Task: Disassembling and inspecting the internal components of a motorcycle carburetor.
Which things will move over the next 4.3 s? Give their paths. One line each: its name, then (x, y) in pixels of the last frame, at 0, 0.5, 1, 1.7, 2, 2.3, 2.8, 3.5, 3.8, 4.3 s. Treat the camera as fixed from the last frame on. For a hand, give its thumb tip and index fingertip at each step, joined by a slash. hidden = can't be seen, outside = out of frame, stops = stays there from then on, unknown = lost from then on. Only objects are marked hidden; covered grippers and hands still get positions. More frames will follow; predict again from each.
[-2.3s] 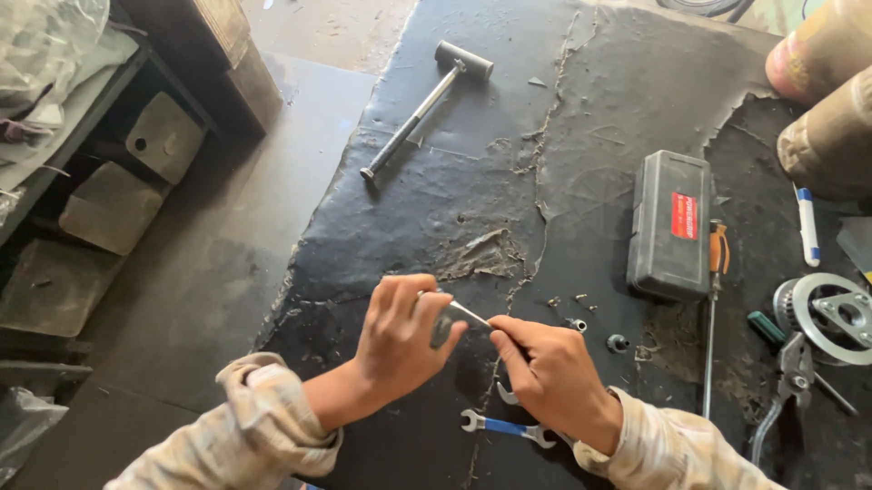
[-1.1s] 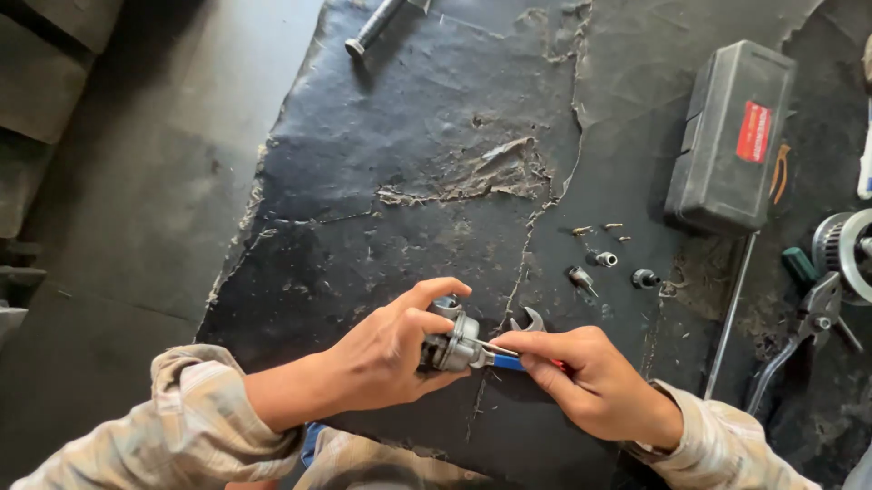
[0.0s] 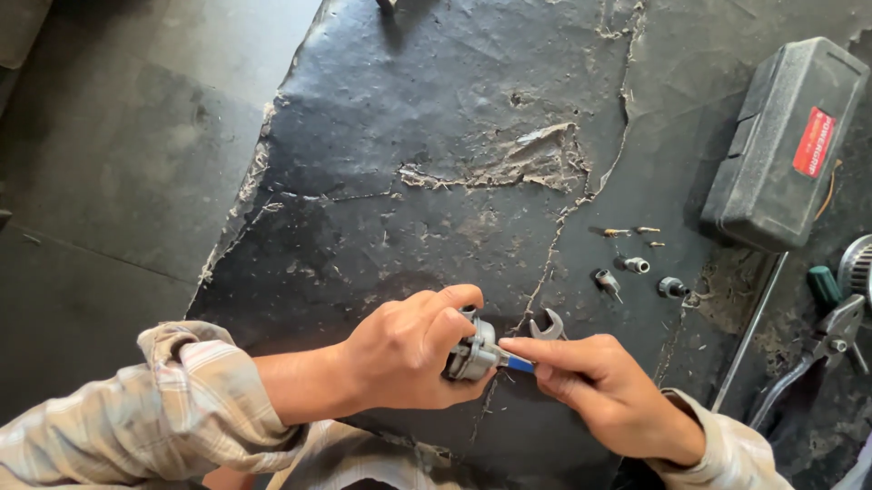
red-handled screwdriver: (531, 359) (533, 358) (546, 356) (552, 347) (552, 345) (551, 340) (552, 345) (552, 340) (552, 344) (546, 348)
left hand: (487, 366)/(461, 328) (482, 362)/(453, 325) (479, 364)/(448, 325) (471, 357)/(441, 314) (470, 359)/(441, 319) (472, 359)/(441, 317) (470, 361)/(440, 320) (475, 367)/(441, 315) (455, 366)/(444, 321) (448, 335)/(441, 323)
right hand: (540, 376)/(500, 352) (554, 356)/(507, 336) (559, 354)/(543, 363) (565, 353)/(571, 318) (581, 339)/(566, 314) (567, 351)/(572, 317) (568, 364)/(581, 320) (568, 347)/(587, 303) (577, 338)/(561, 317) (538, 352)/(547, 331)

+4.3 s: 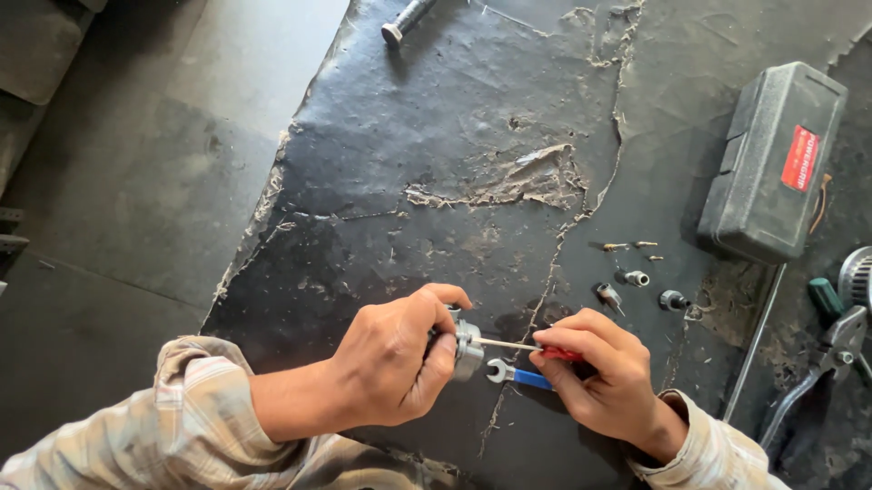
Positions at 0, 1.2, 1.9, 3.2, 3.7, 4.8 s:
grey metal carburetor body: (454, 344) (453, 355) (440, 346) (445, 308) (432, 313) (439, 343)
round metal float bowl: (470, 350) (470, 364) (461, 352) (465, 326) (464, 320) (470, 346)
red-handled screwdriver: (542, 350) (580, 378) (865, 346) (557, 342) (563, 344) (545, 367)
small metal screw: hidden (472, 327) (586, 287) (571, 287) stops
left hand: (448, 335)/(441, 323) (463, 324)/(463, 317) (588, 304)/(585, 294) (459, 337)/(472, 267) (465, 364)/(450, 287) (479, 375)/(468, 319)
right hand: (534, 355)/(542, 332) (584, 376)/(580, 369) (862, 375)/(812, 364) (574, 350)/(559, 328) (577, 351)/(562, 329) (554, 368)/(538, 359)

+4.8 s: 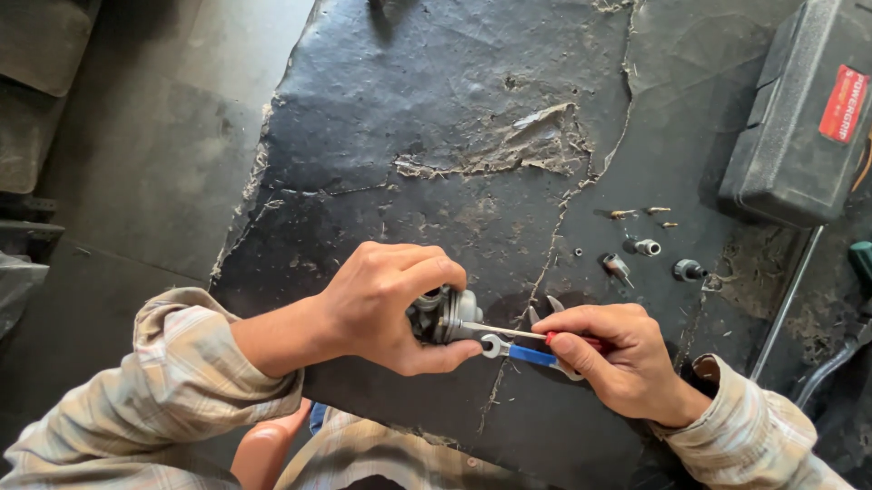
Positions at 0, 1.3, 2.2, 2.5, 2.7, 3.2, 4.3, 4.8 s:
grey metal carburetor body: (433, 313) (445, 325) (453, 325) (453, 326) (452, 326) (445, 327) (444, 336) (446, 337)
round metal float bowl: (466, 316) (464, 328) (471, 327) (471, 326) (470, 328) (469, 334) (473, 338) (475, 339)
red-handled screwdriver: (548, 338) (529, 357) (485, 343) (507, 352) (503, 351) (545, 357) (564, 357) (558, 355)
left hand: (471, 344)/(458, 286) (436, 314)/(437, 300) (441, 311)/(434, 304) (441, 311)/(434, 304) (441, 307)/(434, 303) (428, 348)/(439, 308) (442, 353)/(450, 310) (444, 354)/(448, 311)
right hand: (557, 339)/(541, 330) (526, 364)/(544, 339) (540, 373)/(485, 341) (533, 359)/(483, 342) (525, 362)/(485, 340) (563, 356)/(533, 370) (576, 358)/(572, 321) (576, 364)/(585, 324)

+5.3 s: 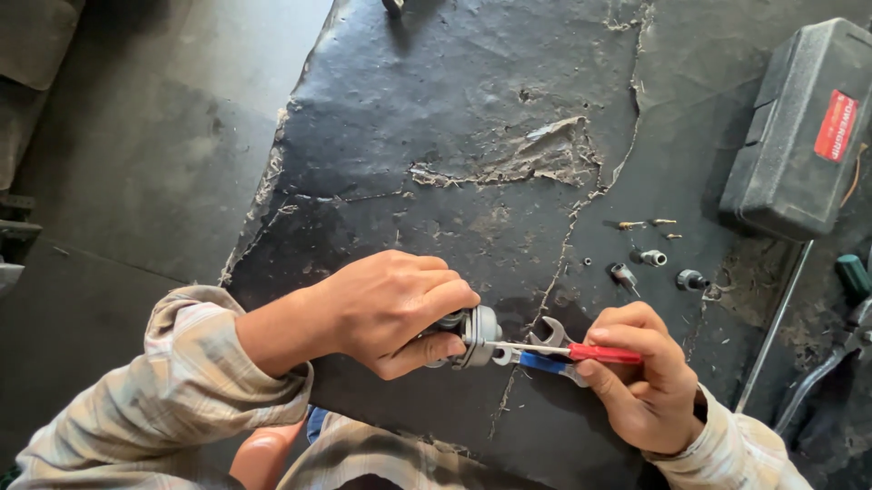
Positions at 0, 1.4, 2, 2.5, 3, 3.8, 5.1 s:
grey metal carburetor body: (455, 333) (451, 336) (448, 336) (446, 336) (450, 332) (455, 345) (471, 304)
red-handled screwdriver: (570, 351) (558, 346) (560, 345) (560, 339) (557, 340) (718, 308) (697, 315)
small metal screw: hidden hidden hidden hidden hidden (540, 302) (593, 285)
left hand: (457, 350)/(463, 307) (457, 348)/(465, 307) (456, 349)/(463, 306) (457, 350)/(462, 308) (454, 344)/(465, 327) (516, 306)/(530, 294) (456, 359)/(519, 290)
right hand: (586, 360)/(599, 330) (596, 343)/(585, 315) (596, 358)/(601, 313) (588, 348)/(593, 310) (572, 353)/(571, 344) (723, 323)/(753, 327) (728, 330)/(727, 313)

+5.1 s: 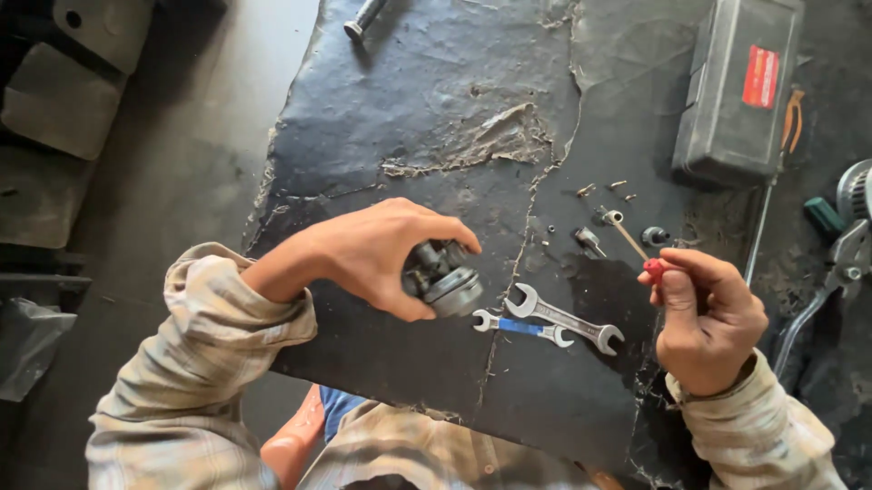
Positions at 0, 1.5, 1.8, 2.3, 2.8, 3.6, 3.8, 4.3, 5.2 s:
grey metal carburetor body: (433, 268) (500, 303) (504, 297) (495, 277) (492, 262) (493, 249) (488, 251) (465, 273) (462, 269)
round metal float bowl: (456, 293) (532, 319) (549, 321) (581, 306) (563, 297) (569, 291) (573, 283) (572, 299) (572, 299)
red-handled screwdriver: (651, 265) (558, 281) (558, 281) (558, 281) (558, 281) (558, 281) (558, 281) (558, 281) (578, 349)
left hand: (424, 316)/(474, 252) (510, 357)/(537, 256) (501, 344)/(527, 241) (487, 337)/(514, 219) (487, 324)/(508, 208) (479, 302)/(505, 201) (470, 296)/(508, 208) (398, 283)/(512, 246) (401, 263)/(487, 244)
right hand: (671, 269)/(668, 253) (524, 354)/(551, 282) (541, 351)/(563, 284) (569, 341)/(580, 263) (549, 332)/(575, 263) (557, 320)/(588, 270) (563, 313)/(595, 267) (596, 347)/(644, 342) (587, 371)/(598, 351)

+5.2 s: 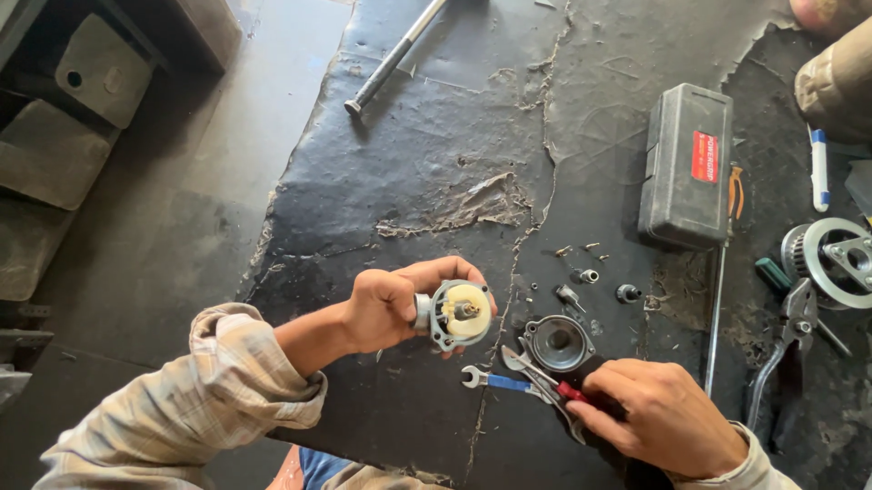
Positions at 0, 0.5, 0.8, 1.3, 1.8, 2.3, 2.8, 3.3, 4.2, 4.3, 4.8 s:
grey metal carburetor body: (456, 313) (464, 325) (468, 336) (463, 356) (463, 358) (461, 358) (487, 328) (497, 336) stops
red-handled screwdriver: (564, 389) (579, 431) (613, 378) (571, 359) (573, 374) (567, 379) (668, 358) (568, 410) (563, 402) stops
left hand: (400, 308)/(478, 289) (420, 317)/(483, 302) (429, 332)/(490, 311) (445, 351)/(496, 318) (454, 353)/(493, 324) (449, 353)/(490, 325) (478, 355)/(496, 281) (491, 390)/(489, 288) (494, 387)/(488, 300) stops
right hand: (574, 411)/(583, 391) (601, 441)/(601, 418) (646, 413)/(646, 377) (612, 387)/(607, 352) (616, 395)/(607, 362) (605, 409)/(596, 373) (675, 366)/(652, 365) (525, 378)/(537, 362) (523, 368)/(540, 360) stops

